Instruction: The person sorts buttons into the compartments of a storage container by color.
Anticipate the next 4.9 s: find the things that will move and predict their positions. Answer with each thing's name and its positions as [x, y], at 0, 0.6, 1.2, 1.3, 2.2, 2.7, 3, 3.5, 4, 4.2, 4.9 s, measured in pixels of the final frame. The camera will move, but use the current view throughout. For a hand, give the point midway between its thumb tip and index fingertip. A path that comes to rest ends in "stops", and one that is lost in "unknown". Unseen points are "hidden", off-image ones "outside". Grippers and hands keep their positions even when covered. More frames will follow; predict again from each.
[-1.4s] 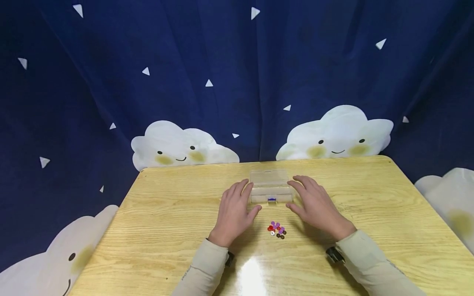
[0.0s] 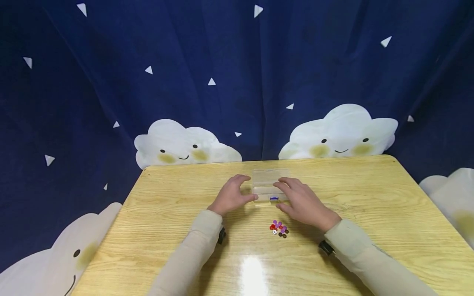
right hand: [277, 193] [270, 193] [271, 193] [272, 193] [274, 193] [275, 194] [278, 197] [284, 206] [288, 220] [285, 220] [279, 220]

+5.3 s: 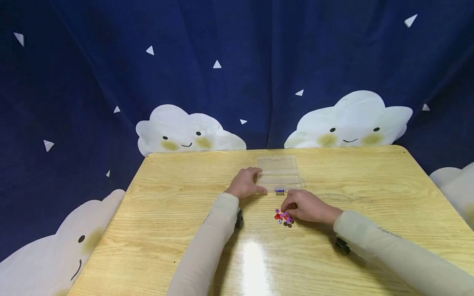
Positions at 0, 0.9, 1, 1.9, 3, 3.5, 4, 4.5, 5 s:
pink-purple button: [283, 213] [285, 213] [284, 213] [286, 214] [289, 194] [289, 182] [286, 176] [281, 174] [279, 175]
right hand: [286, 212] [288, 212] [288, 212] [288, 213] [291, 193] [291, 182] [289, 175] [283, 174] [281, 174]

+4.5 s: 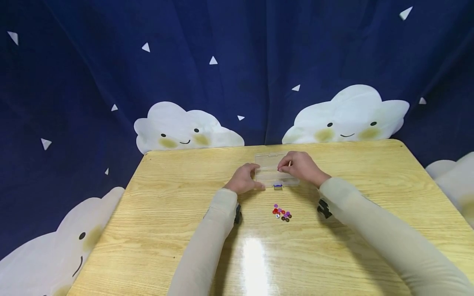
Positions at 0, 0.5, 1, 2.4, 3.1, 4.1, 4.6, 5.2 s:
pink-purple button: [278, 170] [277, 171] [272, 172] [270, 176] [268, 178] [267, 185] stops
right hand: [281, 170] [279, 170] [276, 171] [273, 176] [270, 177] [279, 176] [288, 197] [295, 215]

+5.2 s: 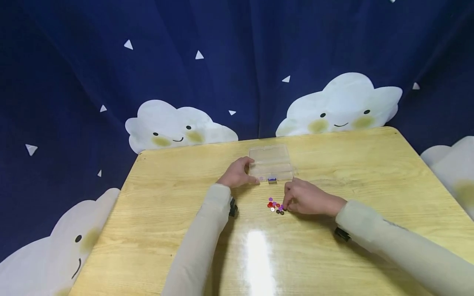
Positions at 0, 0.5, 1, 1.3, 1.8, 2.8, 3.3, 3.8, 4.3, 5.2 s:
dark brown button: [284, 209] [282, 207] [283, 208] [284, 208] [283, 208] [282, 208] [281, 194] [278, 174] [278, 164] [272, 168]
right hand: [288, 208] [285, 206] [286, 208] [286, 208] [287, 209] [285, 207] [282, 192] [281, 172] [280, 163] [276, 167]

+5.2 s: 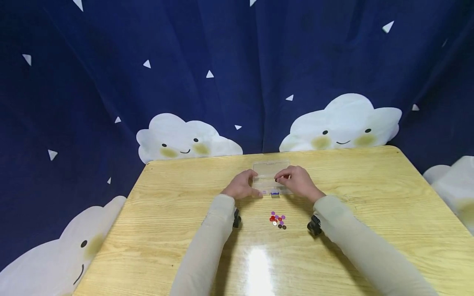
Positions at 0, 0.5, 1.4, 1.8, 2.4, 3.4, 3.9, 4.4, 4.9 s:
right hand: [279, 179] [280, 179] [281, 176] [280, 175] [279, 173] [281, 186] [277, 200] [275, 212] [273, 215]

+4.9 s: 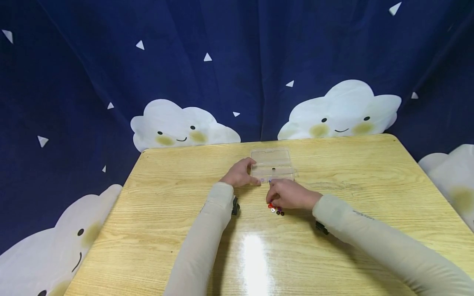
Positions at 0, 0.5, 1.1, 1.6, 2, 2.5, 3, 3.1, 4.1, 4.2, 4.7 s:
red button: [270, 204] [270, 204] [270, 204] [271, 205] [271, 204] [273, 194] [275, 173] [277, 169] [280, 169] stops
right hand: [272, 203] [271, 204] [272, 205] [273, 206] [272, 203] [273, 193] [277, 172] [279, 168] [282, 167] stops

